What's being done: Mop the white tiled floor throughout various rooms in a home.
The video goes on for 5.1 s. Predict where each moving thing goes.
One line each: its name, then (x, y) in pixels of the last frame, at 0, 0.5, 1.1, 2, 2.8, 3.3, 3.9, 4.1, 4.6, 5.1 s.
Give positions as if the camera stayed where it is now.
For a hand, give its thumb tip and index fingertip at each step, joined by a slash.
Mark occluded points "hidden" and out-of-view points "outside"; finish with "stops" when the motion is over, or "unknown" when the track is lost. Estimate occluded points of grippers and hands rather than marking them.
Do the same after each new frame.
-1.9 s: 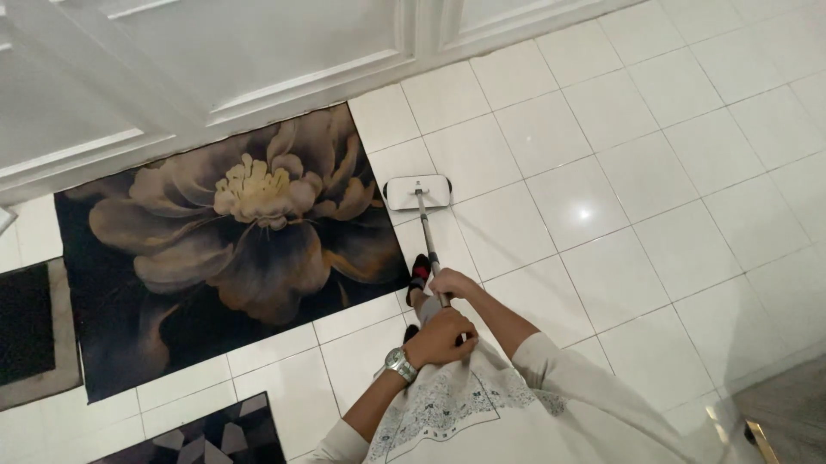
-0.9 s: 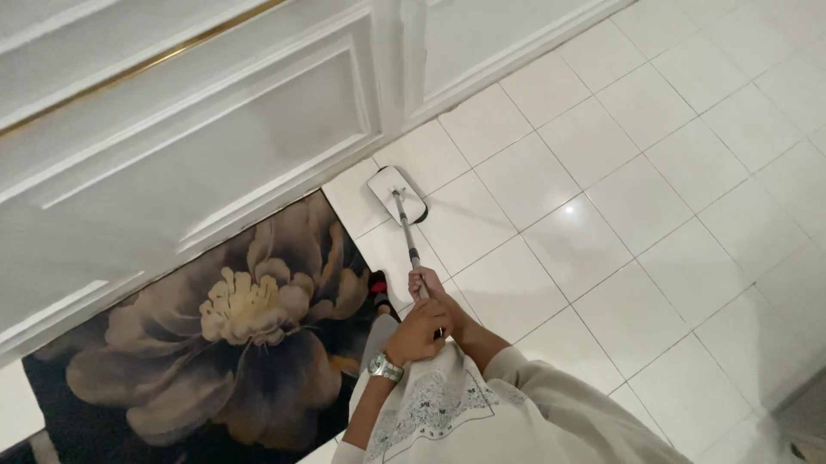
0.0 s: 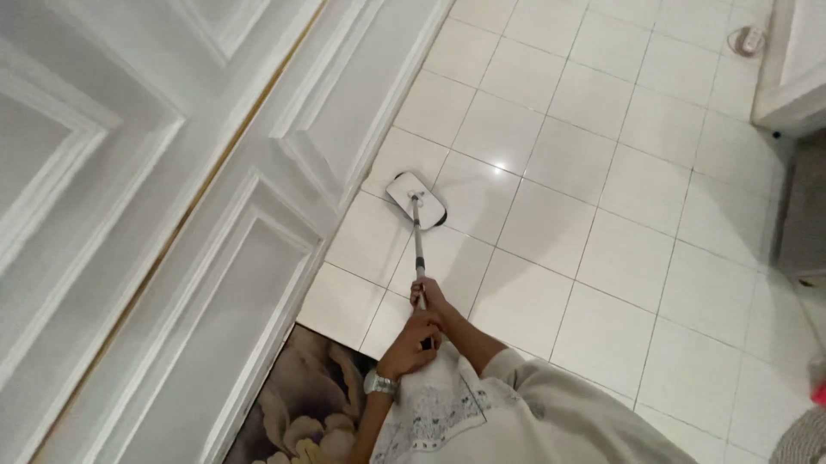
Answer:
white flat sweeper mop with gray handle: (416, 201) (432, 129) (444, 77) (480, 12) outside outside outside outside outside outside
left hand: (435, 354)/(433, 345) (420, 252)/(424, 245) (431, 171)/(440, 158) (464, 84)/(467, 73) outside outside outside outside outside outside
right hand: (413, 280)/(418, 283) (413, 218)/(412, 222) (424, 158)/(422, 164) (458, 82)/(456, 88) (483, 4)/(480, 8) outside outside outside outside outside

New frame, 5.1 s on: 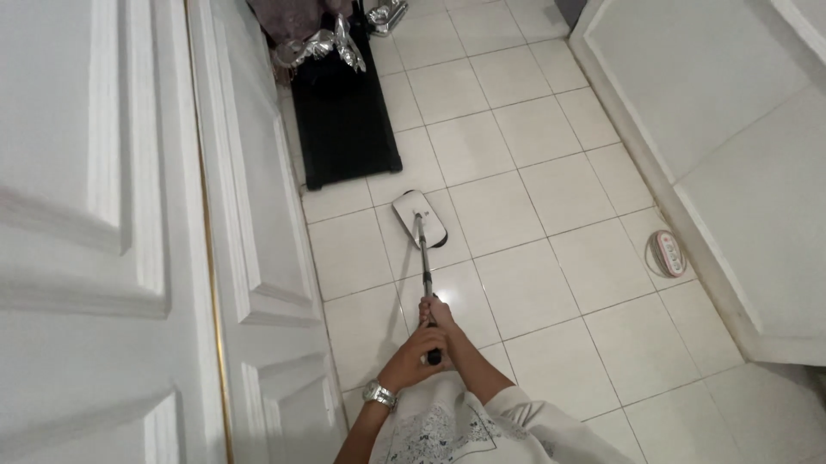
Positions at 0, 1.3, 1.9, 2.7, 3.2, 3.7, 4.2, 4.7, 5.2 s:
white flat sweeper mop with gray handle: (419, 219) (428, 63) (424, 6) outside outside outside outside outside outside
left hand: (447, 366)/(443, 350) (454, 158)/(454, 149) (457, 85)/(449, 79) outside outside outside outside outside outside
right hand: (422, 297)/(427, 304) (433, 164)/(440, 170) (427, 106)/(430, 114) (434, 24)/(438, 27) outside outside outside outside outside

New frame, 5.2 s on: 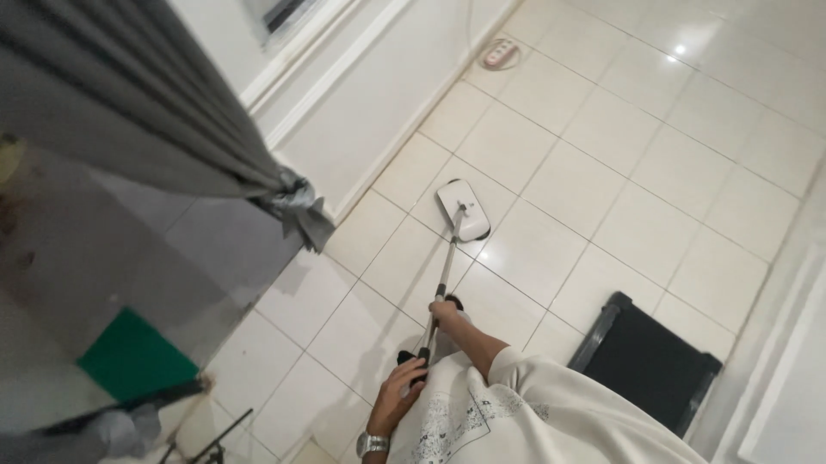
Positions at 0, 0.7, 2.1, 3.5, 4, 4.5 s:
white flat sweeper mop with gray handle: (462, 210) (519, 128) outside outside outside outside
left hand: (424, 383)/(424, 372) (459, 253)/(459, 231) (533, 26)/(536, 20) outside outside outside
right hand: (426, 303)/(429, 305) (465, 225)/(457, 229) (525, 57)/(524, 60) outside outside outside

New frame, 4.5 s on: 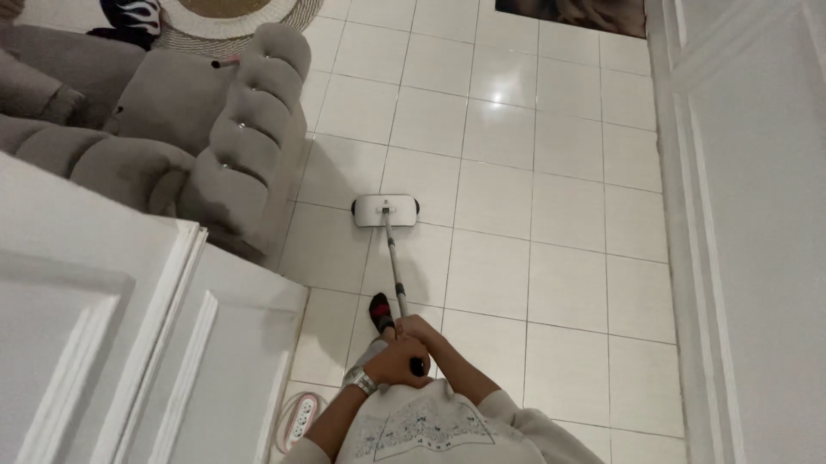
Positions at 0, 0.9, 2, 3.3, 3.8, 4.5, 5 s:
white flat sweeper mop with gray handle: (386, 211) (361, 83) outside outside outside outside outside
left hand: (430, 383)/(420, 376) (429, 183)/(422, 179) (382, 3)/(377, 4) outside outside outside outside
right hand: (398, 337)/(401, 337) (390, 190)/(396, 195) (355, 52)/(359, 54) outside outside outside outside

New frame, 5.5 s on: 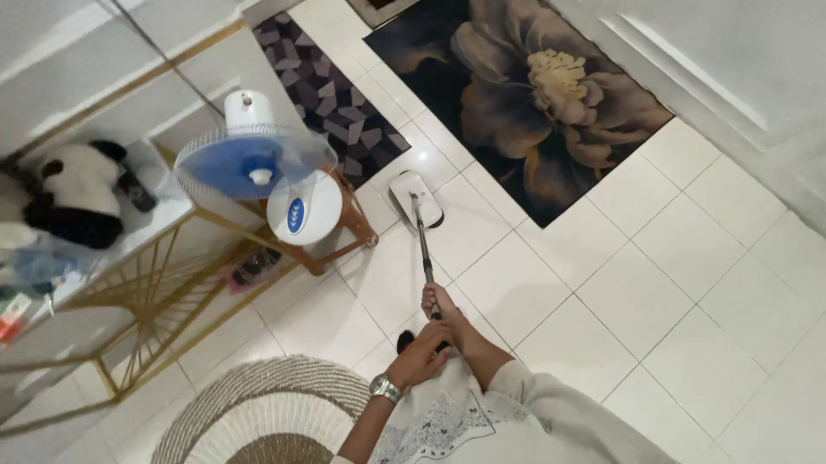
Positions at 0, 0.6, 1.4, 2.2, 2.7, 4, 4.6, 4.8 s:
white flat sweeper mop with gray handle: (416, 200) (491, 167) (637, 188) (696, 118) (761, 76) outside outside outside
left hand: (450, 352)/(451, 342) (486, 250)/(483, 247) (549, 178)/(560, 182) (615, 132)/(628, 133) (713, 79)/(713, 74) (799, 31)/(799, 31) outside outside
right hand: (424, 281)/(431, 289) (478, 215)/(469, 218) (530, 208)/(526, 210) (592, 166)/(588, 171) (650, 132)/(646, 133) (770, 96)/(760, 99) outside outside

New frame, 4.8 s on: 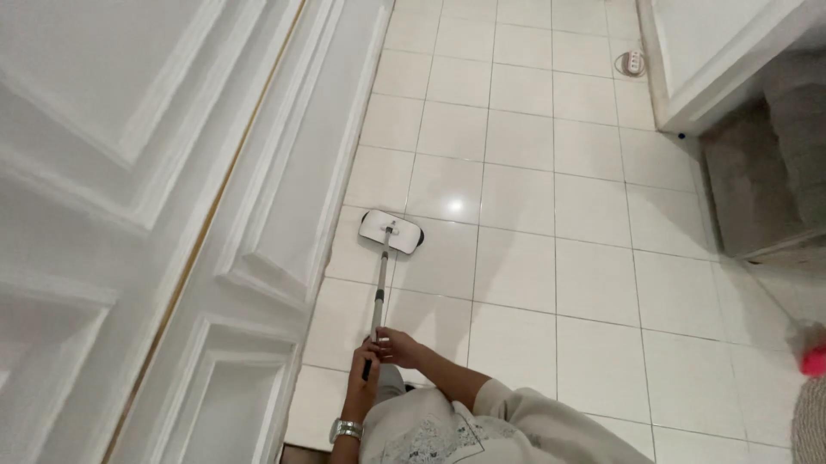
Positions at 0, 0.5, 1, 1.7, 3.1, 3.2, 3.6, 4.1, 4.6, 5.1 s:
white flat sweeper mop with gray handle: (390, 232) (388, 155) (393, 97) (414, 70) outside outside outside outside outside outside
left hand: (376, 357)/(377, 357) (365, 253)/(363, 251) (379, 173)/(376, 171) (418, 133)/(412, 127) (428, 0)/outside outside outside outside outside outside
right hand: (379, 325)/(373, 336) (370, 233)/(365, 240) (375, 172)/(373, 179) (407, 158)/(409, 159) (418, 39)/(420, 46) (418, 25)/(420, 31) outside outside outside outside

